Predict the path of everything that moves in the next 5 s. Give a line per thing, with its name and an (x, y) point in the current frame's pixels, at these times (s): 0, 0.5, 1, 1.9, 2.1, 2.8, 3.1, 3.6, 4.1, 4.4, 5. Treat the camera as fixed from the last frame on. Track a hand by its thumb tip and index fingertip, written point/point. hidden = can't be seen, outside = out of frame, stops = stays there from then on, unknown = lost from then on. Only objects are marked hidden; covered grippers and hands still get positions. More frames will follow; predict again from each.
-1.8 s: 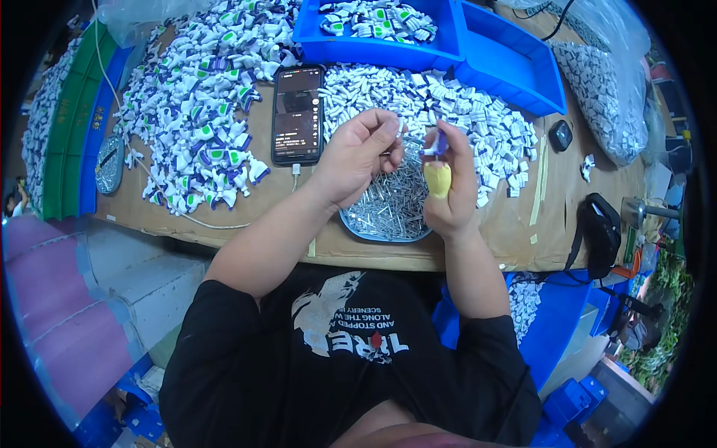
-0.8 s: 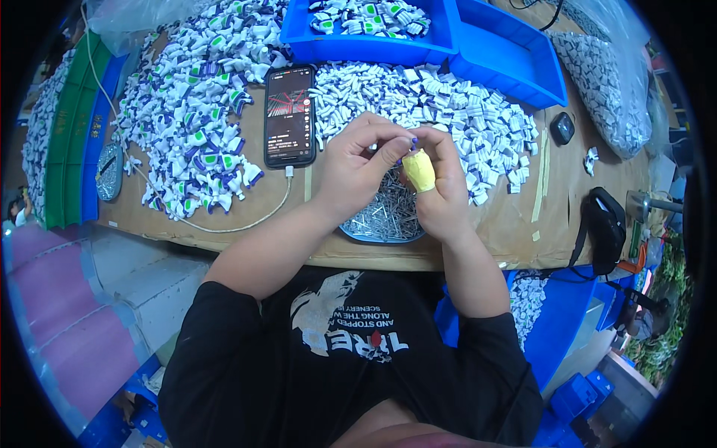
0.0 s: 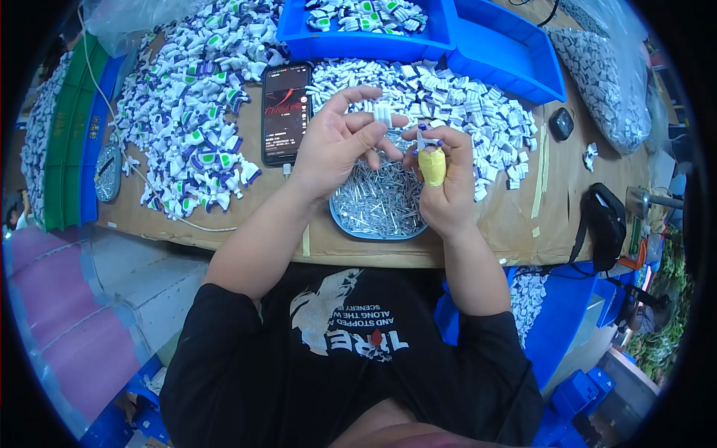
purple, white and green plastic toy part: (426, 142) (420, 144) (421, 144) (411, 148) (412, 145) (417, 149) (413, 157) (415, 178) (416, 172) (417, 170) hidden
small white ribbed plastic piece: (383, 115) (401, 138) (400, 133) (398, 132) (398, 134) (404, 137) (404, 152) (402, 177) (406, 174) (406, 173) hidden
left hand: (382, 124)/(380, 95) (390, 141)/(403, 121) (385, 135)/(402, 118) (386, 137)/(400, 117) (385, 140)/(401, 120) (394, 153)/(392, 112) (397, 145)/(401, 149) (397, 161)/(400, 190) (402, 160)/(408, 184) (408, 162)/(400, 187) (279, 71)/(281, 57)
right hand: (425, 150)/(426, 134) (419, 152)/(419, 137) (421, 150)/(417, 135) (411, 157)/(417, 136) (411, 157)/(420, 131) (410, 162)/(408, 130) (406, 163)/(407, 134) (409, 209)/(406, 156) (397, 201)/(404, 154) (395, 190)/(406, 157) (394, 188)/(408, 145)

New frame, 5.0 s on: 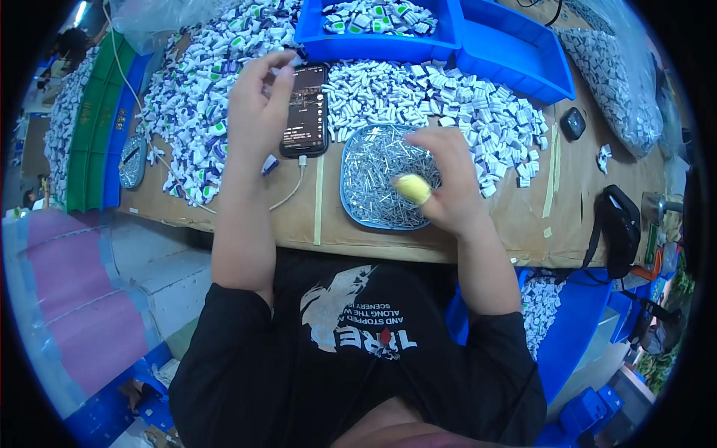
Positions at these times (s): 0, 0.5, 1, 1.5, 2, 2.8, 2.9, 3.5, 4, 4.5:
purple, white and green plastic toy part: hidden (255, 110) (405, 105) (402, 106) (404, 107) (421, 122) stops
small metal pin: hidden hidden hidden hidden (408, 157) (415, 134) (415, 134) hidden hidden hidden
left hand: (293, 68)/(295, 56) (252, 121)/(248, 114) (407, 119)/(403, 107) (393, 115)/(392, 107) (395, 116)/(394, 109) (406, 135)/(408, 122) (407, 136)/(407, 123) (403, 132)/(404, 121) stops
right hand: (399, 177)/(412, 136) (394, 194)/(378, 186) (399, 189)/(379, 181) (437, 156)/(426, 129) (409, 169)/(401, 148) (425, 154)/(420, 141) (422, 156)/(420, 143) (428, 384)/(456, 438) (457, 353)/(499, 447) outside

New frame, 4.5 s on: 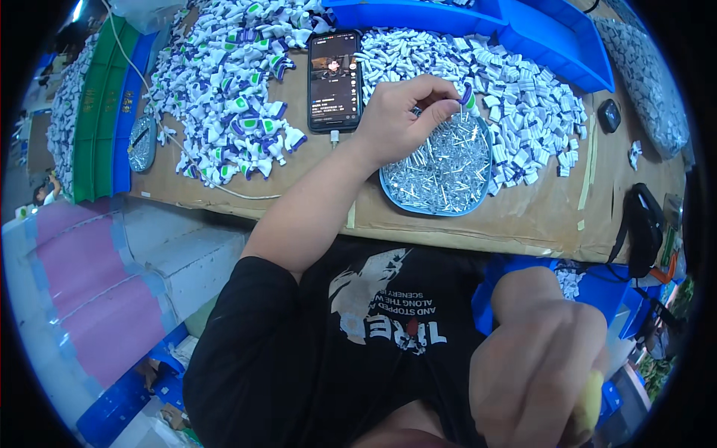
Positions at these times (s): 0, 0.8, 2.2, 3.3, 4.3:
purple, white and green plastic toy part: (467, 99) (468, 100) (463, 95) (551, 95) hidden
left hand: (451, 108)/(450, 99) (454, 109)/(452, 100) (455, 110)/(454, 99) (404, 72)/(408, 64) (458, 118)/(458, 105)

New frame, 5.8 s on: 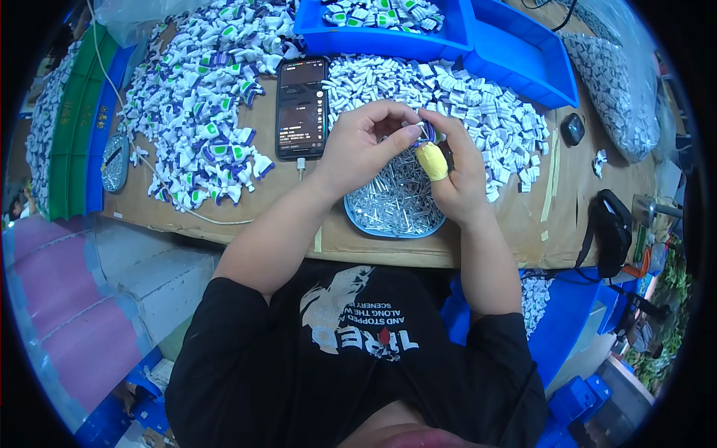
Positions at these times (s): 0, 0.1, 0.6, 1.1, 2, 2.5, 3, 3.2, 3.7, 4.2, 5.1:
purple, white and green plastic toy part: (428, 133) (427, 133) (444, 133) (429, 136) (425, 144) (427, 153) (432, 164) (433, 169) (434, 173) (433, 178) (432, 167)
small white ribbed plastic piece: hidden hidden (423, 120) (417, 120) (425, 133) (419, 148) (421, 163) (422, 169) (423, 176) (423, 179) (420, 166)
left hand: (414, 131)/(418, 119) (415, 133)/(416, 120) (409, 121)/(417, 108) (404, 118)/(414, 104) (416, 133)/(427, 114) (412, 133)/(416, 140) (418, 146)/(423, 169) (421, 151)/(436, 170) (420, 157)/(439, 170) (422, 163)/(441, 176) (421, 149)/(433, 174)
right hand: (426, 149)/(425, 115) (427, 149)/(424, 115) (433, 143)/(441, 115) (431, 150)/(434, 124) (423, 160)/(426, 113) (418, 167)/(417, 135) (417, 193)/(424, 144) (419, 202)/(424, 150) (418, 209)/(424, 155) (420, 211)/(427, 161) (417, 189)/(425, 152)

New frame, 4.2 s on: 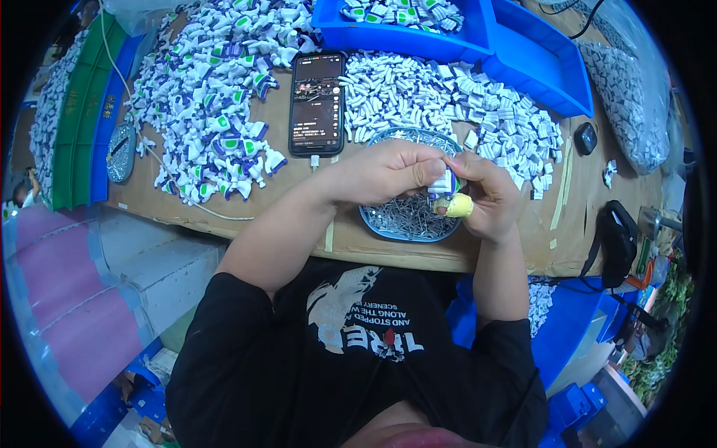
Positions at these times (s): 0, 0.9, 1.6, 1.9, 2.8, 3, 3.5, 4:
purple, white and green plastic toy part: (449, 183) (449, 171) (451, 159) (450, 164) (460, 157) (455, 161) (457, 169) (456, 164)
small white ribbed plastic piece: (439, 184) (437, 170) (434, 159) (434, 163) (448, 162) (446, 161) (447, 170) (447, 162)
left hand: (441, 168)/(457, 181) (440, 153)/(449, 178) (440, 178)/(436, 148) (439, 180)/(437, 152) (445, 170)/(444, 161) (441, 156)/(441, 156) (446, 158)/(452, 165) (444, 154)/(450, 163)
right hand: (434, 215)/(444, 165) (433, 193)/(443, 156) (442, 174)/(456, 142) (441, 177)/(454, 149) (430, 180)/(457, 134) (429, 176)/(453, 131) (428, 189)/(449, 147) (434, 175)/(451, 143)

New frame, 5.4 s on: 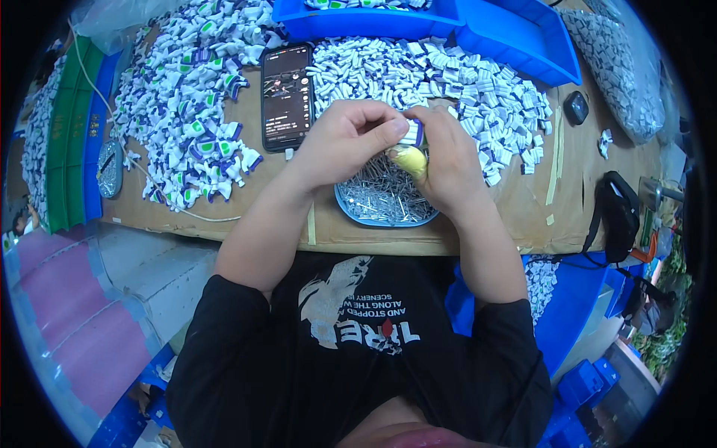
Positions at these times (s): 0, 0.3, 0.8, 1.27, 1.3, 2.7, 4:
purple, white and green plastic toy part: hidden hidden hidden hidden hidden (341, 73) (421, 109)
left hand: (405, 127)/(405, 136) (411, 127)/(400, 150) (411, 125)/(404, 152) (406, 132)/(390, 125) (406, 133)/(389, 126) (327, 71)/(340, 59) (406, 130)/(405, 116)
right hand: (399, 148)/(411, 115) (401, 164)/(414, 129) (395, 159)/(410, 128) (429, 142)/(423, 120) (430, 143)/(424, 122) (401, 181)/(380, 177) (418, 150)/(428, 137)

